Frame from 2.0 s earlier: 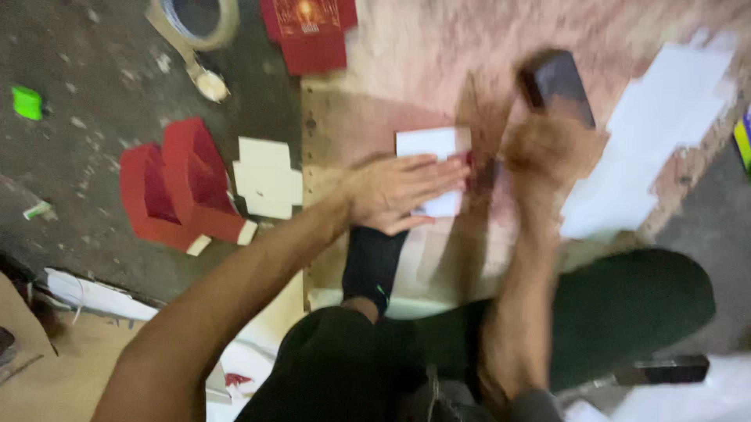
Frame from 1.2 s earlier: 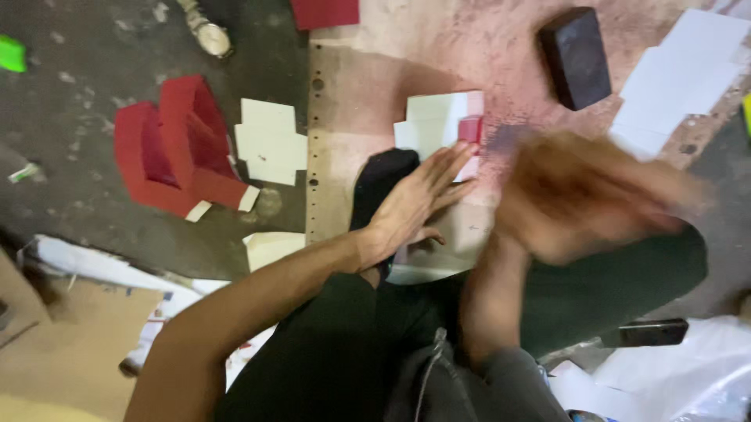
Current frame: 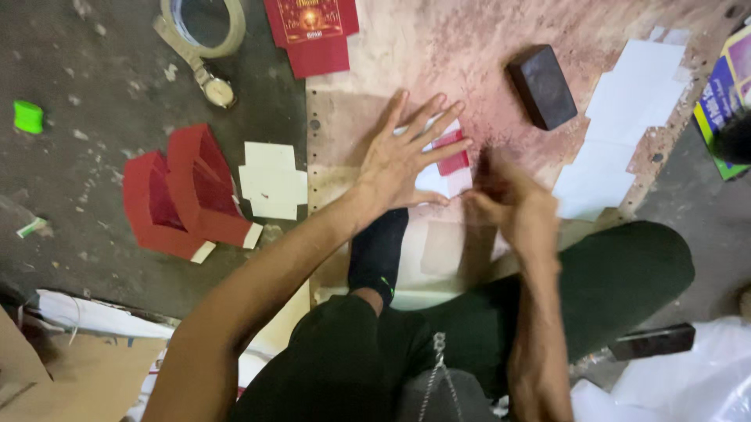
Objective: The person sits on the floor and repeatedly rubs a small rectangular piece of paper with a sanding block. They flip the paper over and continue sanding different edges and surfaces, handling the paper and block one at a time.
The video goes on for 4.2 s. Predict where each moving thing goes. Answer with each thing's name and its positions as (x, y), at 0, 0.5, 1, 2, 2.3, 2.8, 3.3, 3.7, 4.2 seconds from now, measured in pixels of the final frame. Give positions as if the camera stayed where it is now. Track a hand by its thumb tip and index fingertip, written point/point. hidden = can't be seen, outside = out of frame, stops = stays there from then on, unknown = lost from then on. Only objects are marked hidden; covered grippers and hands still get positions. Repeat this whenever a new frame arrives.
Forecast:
black rectangular sanding block: (542, 87) (543, 62) (496, 136) (561, 60) (589, 55) stops
small red and white paper box blank: (441, 158) (438, 148) (440, 144) (434, 147) (439, 174) (449, 150) (460, 166) (412, 175) (406, 187)
left hand: (442, 200)/(471, 132) (445, 200)/(473, 131) (438, 195)/(428, 121) (423, 161)/(420, 132) (451, 156)/(452, 130) (430, 154)/(433, 129) (427, 160)/(452, 134) (369, 214)/(393, 182) (371, 212)/(392, 183)
right hand: (470, 195)/(493, 156) (512, 88)/(565, 47) (481, 130)/(511, 101) (515, 102)/(537, 82) (452, 177)/(459, 141) (474, 145)/(489, 120) (467, 172)/(484, 136) (419, 211)/(464, 146) (430, 200)/(437, 184)

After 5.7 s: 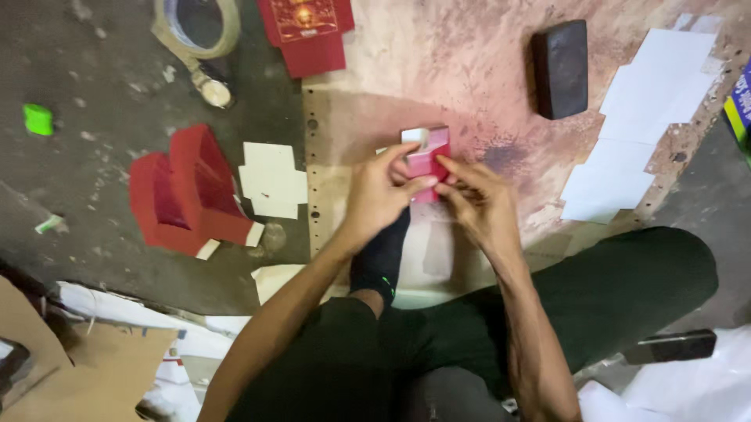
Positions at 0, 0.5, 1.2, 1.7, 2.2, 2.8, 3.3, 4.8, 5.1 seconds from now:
black rectangular sanding block: (561, 69) (561, 69) (561, 69) (561, 69) (561, 69) (561, 69) (563, 30) (584, 38) (584, 38)
small red and white paper box blank: (424, 163) (443, 144) (448, 137) (455, 154) (419, 136) (444, 145) (441, 140) (443, 138) (429, 205)
left hand: (436, 174)/(423, 138) (454, 159)/(427, 125) (466, 149)/(436, 110) (471, 137)/(441, 93) (431, 191)/(459, 151) (438, 221)/(460, 157) (448, 203)/(459, 144) (481, 174)/(447, 114) (430, 189)/(450, 152)
right hand: (444, 181)/(445, 147) (525, 150)/(518, 120) (682, 207)/(654, 179) (547, 104)/(533, 102) (457, 149)/(459, 155) (478, 120)/(517, 96) (567, 19)/outside (499, 136)/(518, 112) (454, 196)/(454, 176)

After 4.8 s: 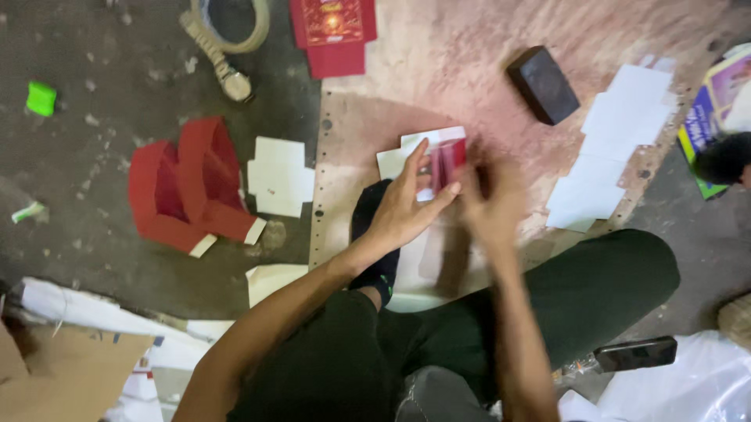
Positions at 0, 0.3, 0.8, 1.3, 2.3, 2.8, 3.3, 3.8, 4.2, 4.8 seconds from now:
small red and white paper box blank: (431, 162) (420, 219) (408, 206) (399, 201) (419, 155) (440, 166) (401, 158) (426, 149) stops
left hand: (464, 191)/(432, 143) (423, 202)/(441, 168) (363, 231)/(381, 202) (366, 228)/(393, 199) (416, 186)/(410, 167) (426, 196)/(446, 157) (396, 192)/(385, 180) (409, 177)/(404, 163) (435, 170)/(421, 165) (436, 163)/(421, 155)
right hand: (478, 158)/(492, 139) (440, 213)/(439, 196) (419, 242)/(441, 167) (418, 240)/(428, 164) (424, 187)/(425, 178) (458, 181)/(476, 171) (390, 193)/(392, 178) (430, 188)/(431, 158) (454, 192)/(449, 155) (550, 116)/(543, 103)

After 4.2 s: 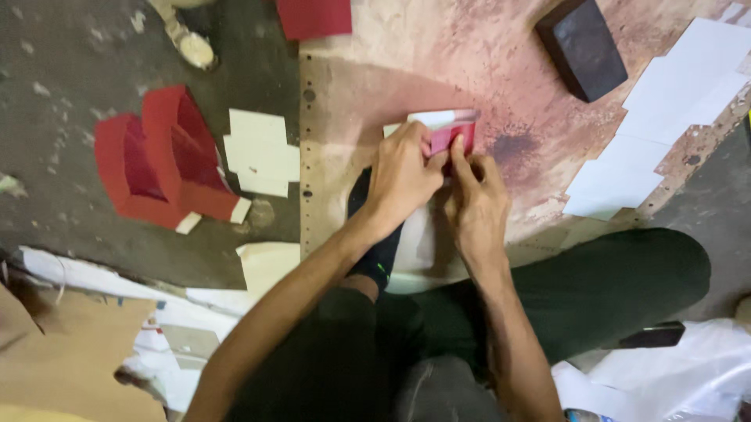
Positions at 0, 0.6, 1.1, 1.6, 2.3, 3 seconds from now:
black rectangular sanding block: (582, 48) (582, 48) (582, 48) (582, 48) (582, 48) (548, 31)
left hand: (445, 154)/(430, 149) (447, 146)/(430, 136) (456, 126)/(443, 101) (458, 139)/(441, 113) (415, 231)/(446, 168) (428, 215)/(449, 158)
right hand: (465, 181)/(461, 141) (591, 96)/(583, 78) (640, 141)/(612, 113) (503, 103)/(488, 109) (513, 155)/(546, 147) (526, 42)/outside

